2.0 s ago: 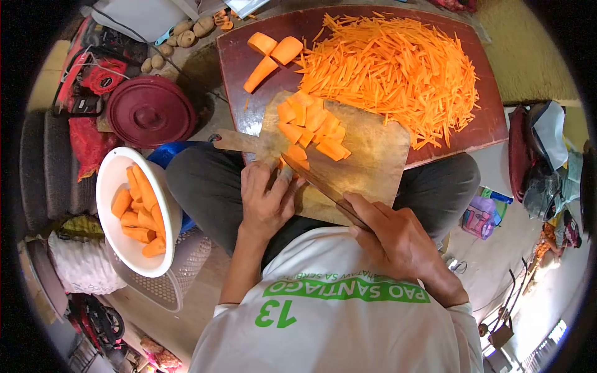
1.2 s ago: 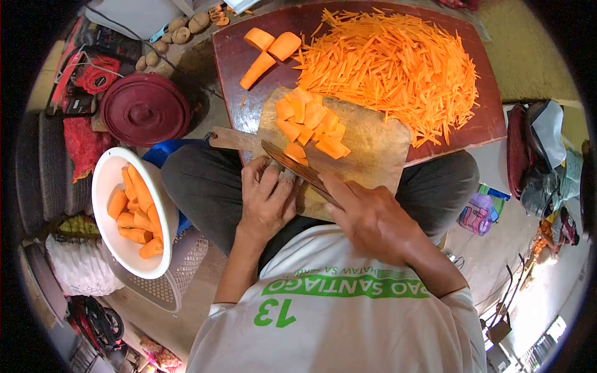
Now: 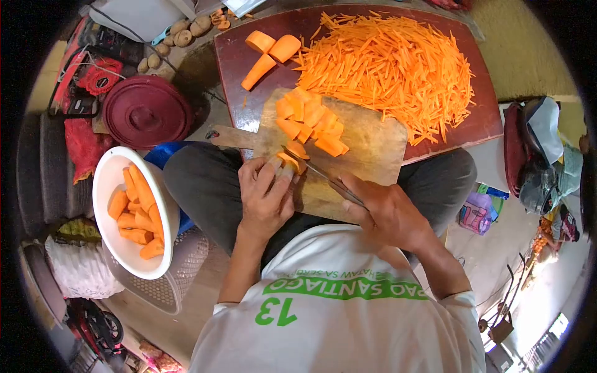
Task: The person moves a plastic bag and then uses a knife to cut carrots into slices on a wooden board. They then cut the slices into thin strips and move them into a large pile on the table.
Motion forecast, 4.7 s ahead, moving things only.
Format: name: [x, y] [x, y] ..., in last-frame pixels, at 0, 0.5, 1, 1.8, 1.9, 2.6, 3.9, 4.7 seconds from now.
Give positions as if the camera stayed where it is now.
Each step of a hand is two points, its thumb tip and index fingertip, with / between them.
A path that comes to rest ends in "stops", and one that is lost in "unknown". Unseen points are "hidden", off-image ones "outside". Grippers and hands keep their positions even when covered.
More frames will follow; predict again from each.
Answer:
cleaver knife with wooden handle: [325, 177] [307, 176] [318, 183] [303, 174] [299, 170] [309, 182] [301, 186] [301, 178]
peeled carrot chunk: [290, 163] [288, 164] [286, 165] hidden hidden [288, 166] [281, 172] [280, 168]
left hand: [288, 183]/[290, 168] [289, 187]/[289, 172] [287, 184]/[284, 174] [286, 193]/[288, 176] [285, 193]/[288, 176] [288, 186]/[285, 177] stops
right hand: [351, 210]/[343, 173] [336, 217]/[328, 192] [339, 213]/[332, 176] [333, 213]/[329, 182] [328, 207]/[322, 181] [337, 217]/[329, 177] [331, 223]/[322, 186] [328, 210]/[322, 182]

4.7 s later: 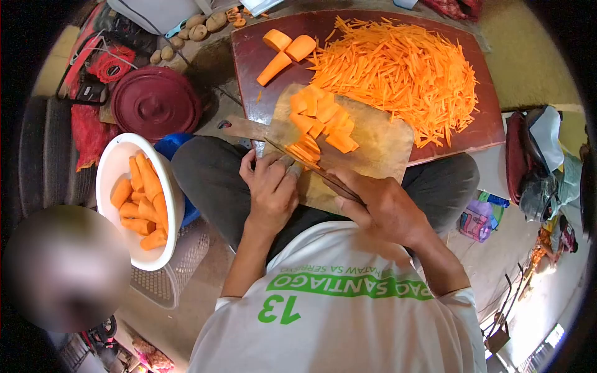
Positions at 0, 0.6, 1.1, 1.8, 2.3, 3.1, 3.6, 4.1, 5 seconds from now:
cleaver knife with wooden handle: [315, 169] [312, 174] [320, 168] [318, 175] [317, 175] [309, 175] [322, 164] [349, 174] [360, 189]
peeled carrot chunk: [293, 161] [291, 164] [295, 163] [295, 165] [294, 165] [295, 164] [296, 163] [300, 158] [289, 173]
left hand: [292, 182]/[296, 169] [289, 186]/[294, 172] [287, 180]/[294, 171] [290, 185]/[296, 171] [291, 182]/[296, 172] [289, 187]/[294, 175] [296, 177]/[292, 169] [298, 178]/[296, 157] [291, 178]/[282, 173]
right hand: [340, 201]/[335, 173] [339, 212]/[329, 178] [339, 198]/[335, 175] [338, 204]/[333, 180] [340, 208]/[337, 181] [332, 202]/[327, 179] [344, 197]/[335, 173] [368, 210]/[365, 183] [376, 222]/[372, 198]

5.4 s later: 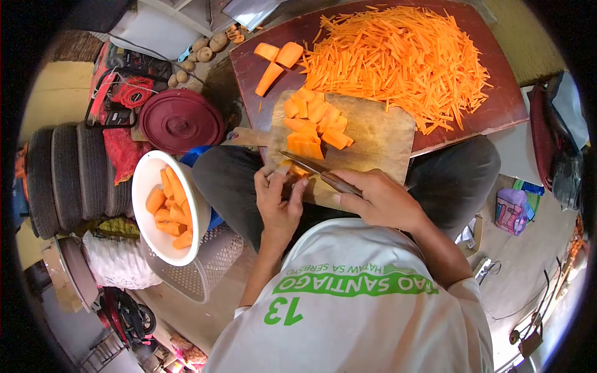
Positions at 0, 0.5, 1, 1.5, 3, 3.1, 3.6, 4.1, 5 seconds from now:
cleaver knife with wooden handle: [320, 173] [329, 181] [334, 184] [327, 184] [362, 161] [376, 156] [372, 140] [348, 122] [356, 115]
peeled carrot chunk: [295, 169] [296, 172] [297, 170] [297, 172] [299, 173] [300, 172] [308, 145] [309, 118] hidden
heap of flat carrot slices: [315, 117] [315, 117] [315, 117] [315, 117] [314, 121] [315, 121] [316, 112] [313, 94] [300, 94]
left hand: [305, 180]/[290, 165] [304, 184]/[291, 167] [309, 182]/[293, 164] [308, 182]/[293, 170] [315, 181]/[291, 157] [313, 180]/[292, 156] [317, 149]/[301, 124] [318, 123]/[306, 95] [339, 141]/[311, 95]
right hand: [339, 201]/[330, 179] [346, 212]/[338, 184] [350, 213]/[345, 185] [347, 215]/[342, 187] [378, 192]/[376, 169] [388, 186]/[388, 166] [386, 153]/[377, 156] [348, 137]/[346, 134] [361, 135]/[359, 116]

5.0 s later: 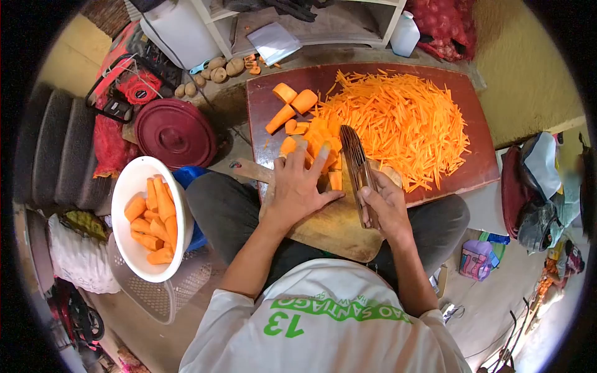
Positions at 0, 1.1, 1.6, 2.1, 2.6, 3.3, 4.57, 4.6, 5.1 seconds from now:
cleaver knife with wooden handle: [358, 171] [374, 200] [372, 202] [369, 215] [367, 221] [352, 225] [342, 228] [342, 229] [337, 230]
small bunch of carrot slices and strips: hidden hidden [314, 168] [323, 189] [321, 206] [319, 208] stops
left hand: [338, 190]/[325, 146] [320, 174]/[321, 163] [319, 177]/[320, 173] [312, 201]/[317, 191] [320, 219]/[319, 204] [319, 221]/[318, 209] [314, 225]/[317, 209] stops
right hand: [361, 189]/[360, 171] [379, 226]/[376, 205] [378, 224]/[374, 206] [378, 240]/[373, 221] [382, 246]/[378, 229] [370, 253]/[371, 231] [356, 254]/[354, 229] [356, 254]/[354, 230] [353, 259]/[354, 237]

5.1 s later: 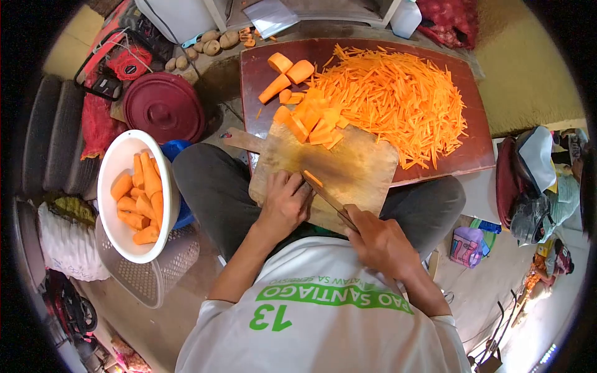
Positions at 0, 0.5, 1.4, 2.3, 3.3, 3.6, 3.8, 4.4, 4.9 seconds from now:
cleaver knife with wooden handle: [333, 203] [326, 199] [318, 195] [321, 200] [320, 202] [328, 196] [329, 206] [346, 219] [359, 198]
left hand: [306, 200]/[311, 185] [305, 201]/[310, 185] [298, 204]/[306, 186] [302, 200]/[304, 189] [303, 198]/[303, 191] [291, 184]/[289, 181] [305, 186]/[302, 161] [300, 166]/[297, 148] [311, 196]/[313, 183]
right hand: [349, 234]/[351, 211] [340, 233]/[340, 210] [334, 226]/[334, 203] [334, 229]/[333, 205] [333, 229]/[331, 207] [348, 231]/[345, 203] [354, 239]/[347, 213] [365, 239]/[362, 222] [382, 200]/[371, 197]

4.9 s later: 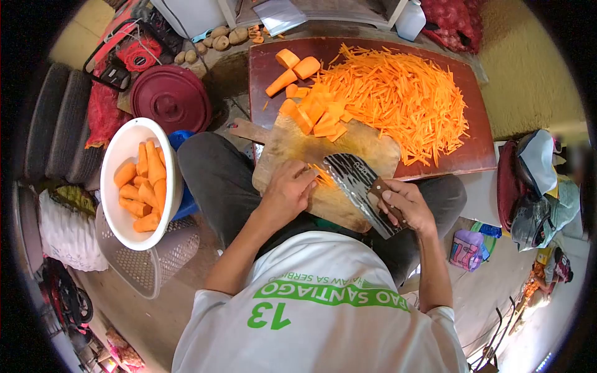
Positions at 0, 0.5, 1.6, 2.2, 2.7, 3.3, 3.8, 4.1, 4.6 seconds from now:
cleaver knife with wooden handle: [361, 190] [373, 187] [482, 130] [481, 136] [412, 173] [379, 183] [377, 183] [370, 185] [359, 180]
small bunch of carrot slices and strips: [322, 176] [348, 164] hidden hidden hidden hidden hidden hidden hidden
small stack of carrot slices: hidden hidden hidden hidden hidden [323, 125] [332, 148] [337, 163] [331, 164]
left hand: [314, 186]/[316, 174] [331, 168]/[338, 160] [453, 95]/[458, 93] [455, 91]/[459, 90] [315, 115]/[309, 96] [325, 141]/[328, 127] [334, 168]/[337, 154] [335, 181]/[336, 166] [332, 181]/[335, 168]
right hand: [384, 192]/[373, 190] [399, 186]/[379, 188] [490, 135]/[483, 135] [490, 149]/[484, 144] [434, 195]/[420, 181] [395, 198]/[386, 185] [387, 203]/[383, 185] [376, 213]/[375, 194] [373, 211]/[370, 191]

